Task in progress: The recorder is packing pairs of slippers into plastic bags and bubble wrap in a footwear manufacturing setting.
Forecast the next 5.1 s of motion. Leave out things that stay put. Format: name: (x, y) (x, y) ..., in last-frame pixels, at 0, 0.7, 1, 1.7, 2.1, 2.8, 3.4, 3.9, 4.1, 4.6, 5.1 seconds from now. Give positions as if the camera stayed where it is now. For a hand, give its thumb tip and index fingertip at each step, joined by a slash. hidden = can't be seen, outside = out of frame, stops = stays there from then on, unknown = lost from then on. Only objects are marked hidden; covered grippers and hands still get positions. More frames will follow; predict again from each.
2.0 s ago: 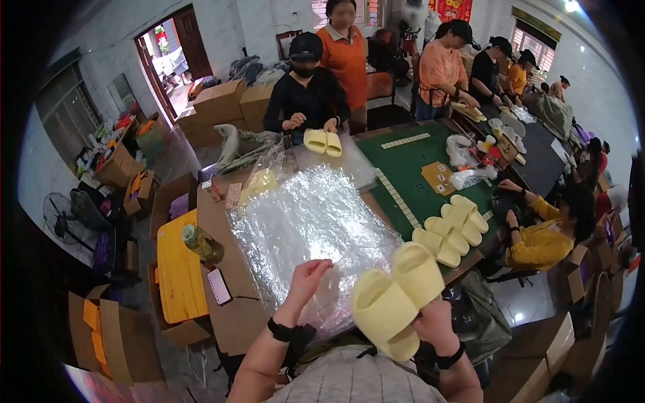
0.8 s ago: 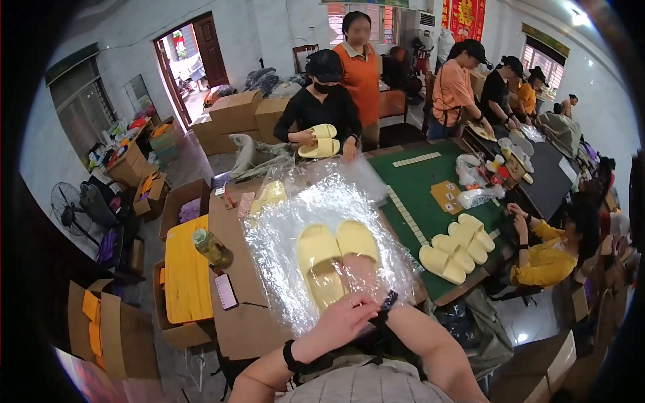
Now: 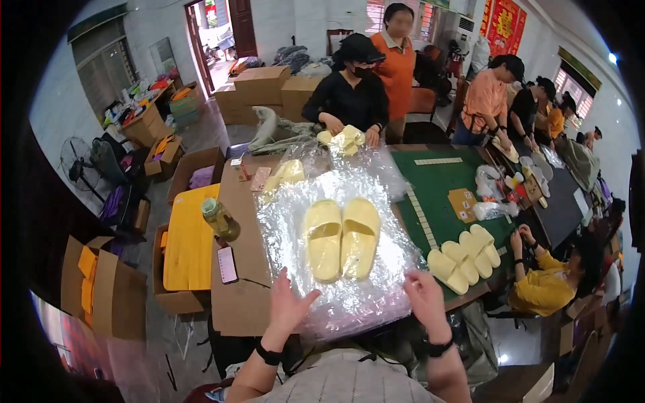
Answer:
left hand: (317, 294)/(284, 271) (297, 306)/(293, 304) (300, 305)/(288, 300) (300, 293)/(306, 293) (294, 286)/(301, 284) (292, 271)/(295, 269) (324, 303)/(328, 279) (338, 312)/(340, 286) (335, 314)/(335, 287) unknown
right hand: (399, 291)/(406, 283) (402, 288)/(402, 286) (408, 283)/(405, 281) (417, 272)/(413, 271) (419, 265)/(418, 262) (424, 253)/(426, 252) (368, 302)/(369, 280) (379, 298)/(382, 278) (370, 262)/(375, 255) (342, 237)/(352, 234) (345, 231)/(353, 233)

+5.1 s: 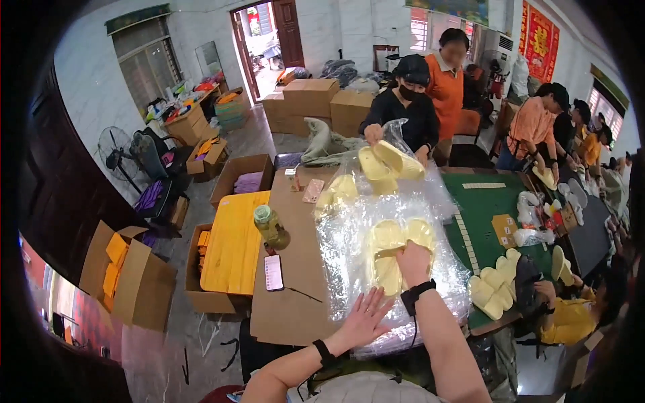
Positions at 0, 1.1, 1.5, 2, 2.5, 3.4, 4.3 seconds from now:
pair of yellow slippers: (399, 252) (477, 293) (477, 378) hidden hidden hidden hidden
clear plastic bag: (393, 267) (474, 298) (474, 385) hidden hidden hidden hidden
pair of yellow slippers: (491, 293) (491, 293) (491, 293) (490, 286) (506, 250) (396, 256) (155, 370)
left hand: (391, 328)/(392, 300) (377, 326)/(381, 299) (366, 329)/(375, 301) (366, 336)/(366, 309) (386, 329)/(389, 304) outside (147, 400)/(145, 395)
right hand: (401, 249)/(407, 252) (480, 296)/(483, 300) (481, 378)/(481, 383) (486, 299)/(496, 288) (509, 259)/(513, 246) (416, 243)/(428, 228) (155, 392)/(155, 389)

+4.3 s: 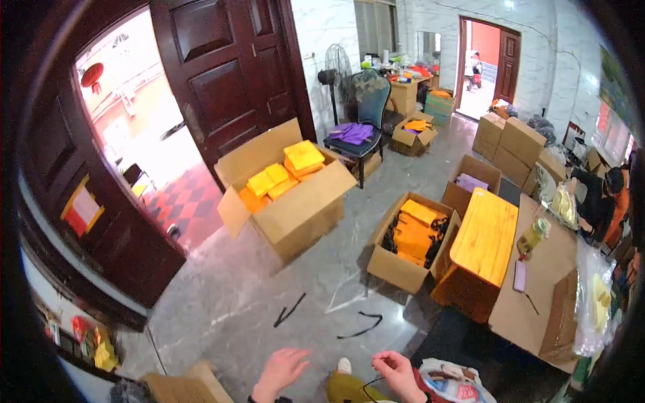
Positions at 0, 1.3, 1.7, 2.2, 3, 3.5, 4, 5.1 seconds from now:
left hand: (308, 363)/(307, 354) (349, 127)/(349, 126) (396, 101)/(396, 101) (420, 96)/(419, 96) (426, 101)/(422, 104) (434, 101)/(433, 105) (430, 89)/(430, 92) (406, 63)/(401, 62)
right hand: (376, 362)/(374, 358) (402, 117)/(403, 118) (437, 101)/(438, 102) (464, 106)/(465, 107) (421, 65)/(420, 65) (379, 58)/(377, 56) (361, 65)/(361, 66) (391, 55)/(389, 54)

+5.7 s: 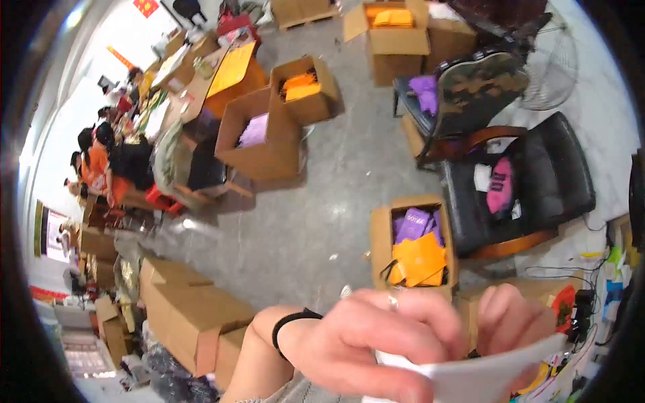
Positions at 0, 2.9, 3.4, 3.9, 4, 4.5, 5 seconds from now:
white paper tissue: (474, 377) outside outside outside outside outside hidden
left hand: outside/(425, 379) outside outside outside outside outside (208, 15)/(206, 15)
right hand: (493, 387)/(494, 366) outside outside outside outside outside outside

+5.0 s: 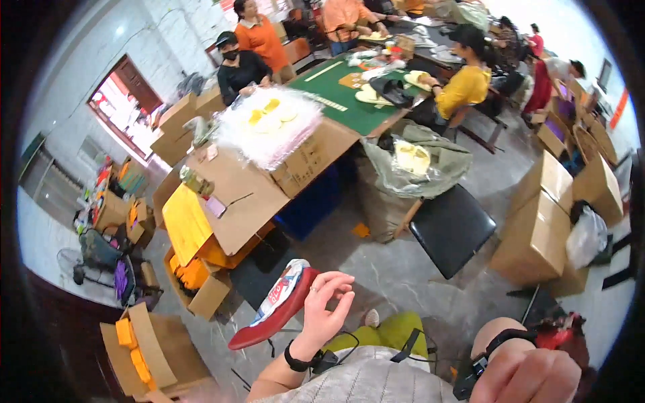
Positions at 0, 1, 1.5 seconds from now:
left hand: (351, 295)/(352, 281) (317, 180)/(311, 170) (274, 145)/(270, 138)

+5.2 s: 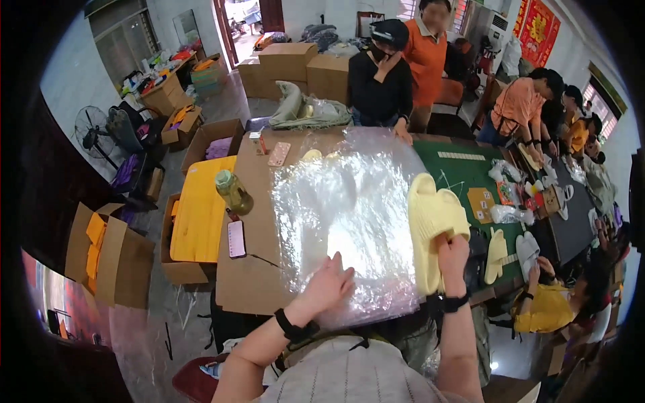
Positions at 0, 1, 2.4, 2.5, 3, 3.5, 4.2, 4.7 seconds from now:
pair of yellow slippers: (436, 230) (428, 299) (428, 292) (425, 299) (395, 311) (385, 312) (390, 281) (359, 225)
clear plastic bag: (345, 234) (345, 234) (349, 227) (348, 228) (353, 221) (358, 223) (360, 231) (354, 229)
left hand: (351, 283)/(353, 265) (362, 285)/(361, 273) (366, 275)/(363, 246) (362, 262)/(363, 244) (356, 279)/(364, 250) (362, 257)/(370, 248) (384, 289)/(399, 271) (373, 311)/(394, 289)
right hand: (439, 235)/(444, 241) (437, 311)/(439, 305) (436, 306)/(438, 296) (429, 310)/(435, 293) (403, 325)/(403, 306) (389, 325)/(396, 317) (386, 294)/(394, 295) (359, 242)/(365, 253)

